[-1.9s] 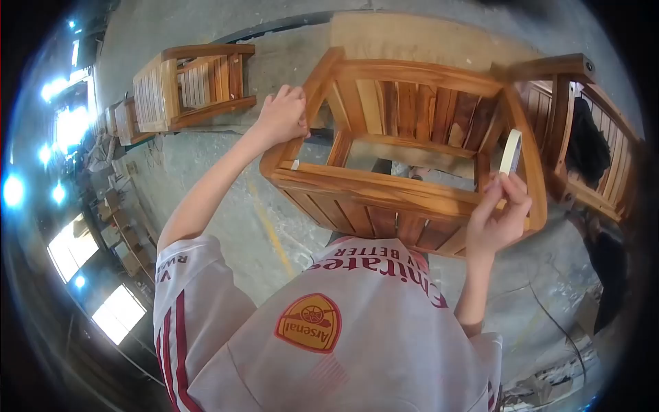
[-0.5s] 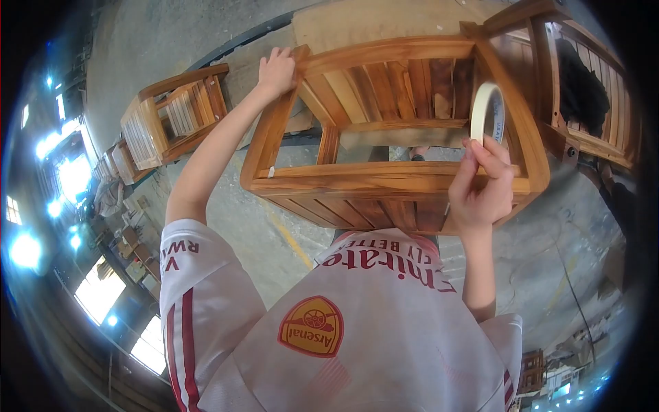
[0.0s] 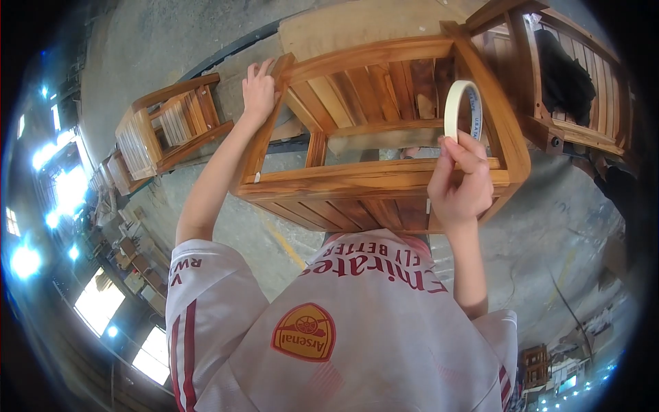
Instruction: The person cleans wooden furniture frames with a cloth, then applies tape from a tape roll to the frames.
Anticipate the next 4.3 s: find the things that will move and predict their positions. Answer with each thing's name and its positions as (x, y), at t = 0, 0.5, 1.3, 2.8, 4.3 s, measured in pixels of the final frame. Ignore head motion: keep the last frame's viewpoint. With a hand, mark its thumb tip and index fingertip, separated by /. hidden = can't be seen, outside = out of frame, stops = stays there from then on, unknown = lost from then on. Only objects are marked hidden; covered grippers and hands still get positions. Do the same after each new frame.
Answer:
masking tape roll: (463, 112) (467, 115) (535, 67) (386, 241) (472, 182)
slatted wooden bench: (383, 132) (386, 132) (374, 128) (370, 65) (370, 65)
left hand: (274, 95)/(270, 90) (275, 94)/(278, 76) (379, 98)/(380, 60) (380, 246)/(380, 230) (425, 68)/(417, 66)
right hand: (440, 140)/(451, 139) (442, 140)/(453, 140) (492, 91)/(512, 102) (389, 247)/(384, 236) (472, 185)/(472, 186)

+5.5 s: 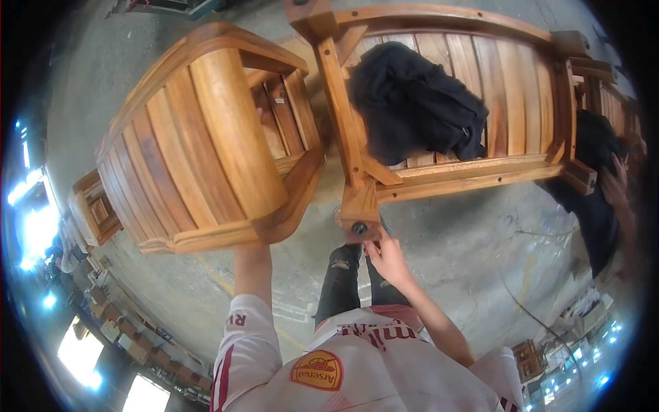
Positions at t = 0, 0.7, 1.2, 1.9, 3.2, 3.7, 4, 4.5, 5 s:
masking tape roll: (379, 229) (391, 330) (557, 135) (563, 122) (624, 148) (607, 141) (609, 142) (600, 138) (602, 140)
black cloth: (414, 105) (414, 105) (424, 103) (519, 73) (545, 81) (468, 142) (442, 157) (480, 153) (525, 160)
left hand: (263, 112)/(232, 109) (333, 329)/(330, 310) (471, 134)/(469, 93) (550, 102)/(563, 88) (567, 98)/(567, 75) (496, 159)/(487, 144) (487, 156)/(478, 143) (504, 159)/(486, 149) (564, 165)/(555, 147)
right hand: (368, 241)/(370, 239) (401, 336)/(400, 332) (551, 143)/(554, 132) (554, 143)/(558, 135) (616, 161)/(619, 154) (605, 151)/(606, 144) (606, 151)/(608, 145) (597, 148)/(599, 140) (599, 149)/(601, 141)

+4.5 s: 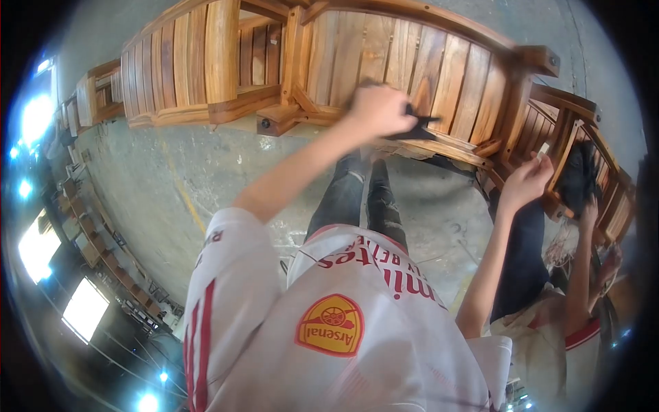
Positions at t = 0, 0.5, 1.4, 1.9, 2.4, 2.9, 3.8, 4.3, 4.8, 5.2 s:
masking tape roll: (543, 152) (542, 154) (541, 151) (459, 149) (553, 165) (519, 155) (466, 228) hidden hidden hidden
black cloth: (396, 113) (436, 131) (405, 112) (391, 104) (442, 121) (427, 116) (320, 94) (282, 102) (286, 96) (303, 25)
slatted wooden bench: (407, 82) (407, 82) (407, 82) (407, 82) (407, 82) (411, 84) (398, 143) (386, 148) (394, 115) (396, 108)
left hand: (411, 121)/(402, 112) (480, 151)/(476, 133) (463, 138)/(461, 115) (445, 158)/(444, 139) (433, 114)/(440, 97) (406, 119)/(402, 97) (283, 116)/(261, 104) (274, 100)/(282, 109) (282, 94)/(286, 96) (306, 26)/(293, 22)
right hand: (536, 160)/(540, 154) (536, 160)/(541, 154) (535, 161)/(541, 155) (459, 166)/(466, 151) (563, 165)/(569, 160) (525, 135)/(525, 131) (462, 229)/(472, 221) (504, 139)/(500, 149) (513, 131)/(508, 133) (516, 116)/(511, 120)

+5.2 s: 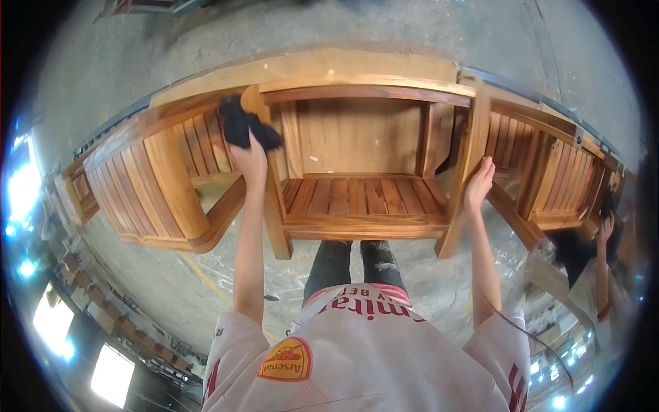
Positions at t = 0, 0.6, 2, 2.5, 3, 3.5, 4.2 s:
masking tape roll: hidden (493, 189) (384, 193) (307, 250) (472, 234) (463, 223) (463, 222)
black cloth: (247, 126) (461, 117) (365, 215) (276, 264) (289, 216) stops
slatted wooden bench: (366, 165) (360, 157) (360, 157) (360, 157) (355, 173) (354, 178) (356, 188)
left hand: (250, 125)/(236, 120) (479, 160)/(495, 138) (366, 242)/(359, 228) (281, 274)/(271, 267) (311, 217)/(294, 216) stops
right hand: (489, 159)/(485, 158) (502, 192)/(504, 188) (368, 205)/(366, 194) (291, 268)/(288, 261) (455, 231)/(479, 227) (444, 226)/(462, 216) (449, 227)/(466, 214)

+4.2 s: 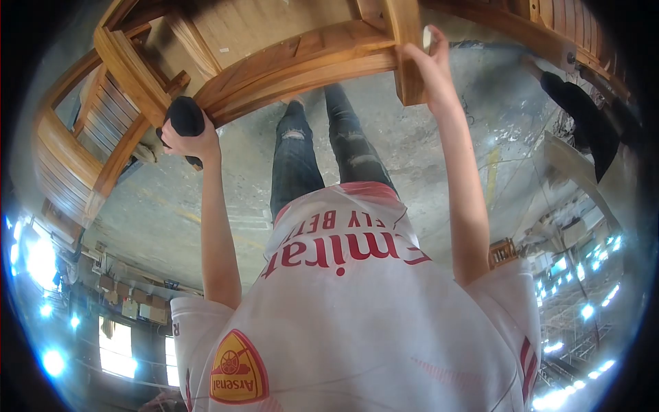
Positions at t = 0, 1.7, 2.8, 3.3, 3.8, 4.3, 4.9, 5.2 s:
masking tape roll: (427, 39) (507, 167) (435, 166) (346, 191) (384, 171) (433, 183) (464, 203) (453, 215)
black cloth: (185, 118) outside hidden hidden (586, 33) stops
slatted wooden bench: (263, 51) (261, 30) stops
left hand: (200, 103)/(176, 112) (447, 2)/outside (466, 175)/(475, 149) (338, 189)/(339, 179) (373, 171)/(369, 168) (386, 73)/(373, 70) (371, 57)/(326, 71) (404, 133)/(395, 116)
right hand: (400, 45)/(431, 32) (517, 177)/(522, 170) (428, 175)/(435, 162) (344, 196)/(349, 175) (380, 174)/(379, 173) (428, 189)/(426, 190) (464, 208)/(463, 201) (450, 223)/(469, 201)

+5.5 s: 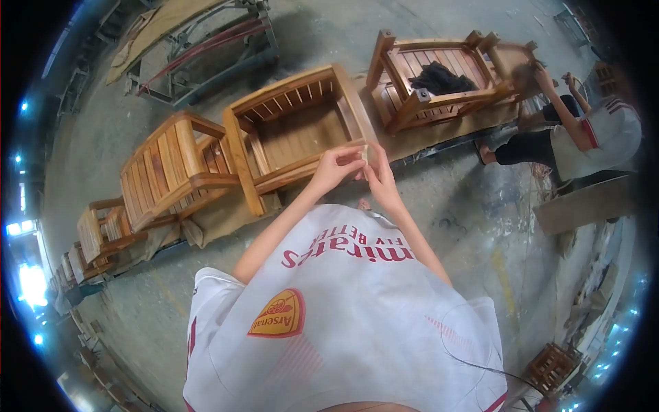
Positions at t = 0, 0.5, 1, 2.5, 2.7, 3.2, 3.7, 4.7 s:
masking tape roll: (366, 157) (341, 172) (371, 171) (424, 207) (426, 203) (420, 202) (406, 188) (278, 174)
left hand: (362, 164)/(363, 150) (330, 171)/(331, 170) (365, 162)/(366, 163) (356, 119)/(348, 115) (344, 114)/(340, 118) (346, 120)/(342, 118) (362, 171)/(360, 149) (276, 177)/(275, 173)
right hand: (365, 168)/(368, 141) (339, 176)/(339, 173) (368, 168)/(369, 171) (424, 210)/(422, 212) (425, 206)/(424, 209) (421, 208)/(421, 210) (408, 191)/(408, 192) (283, 183)/(275, 168)

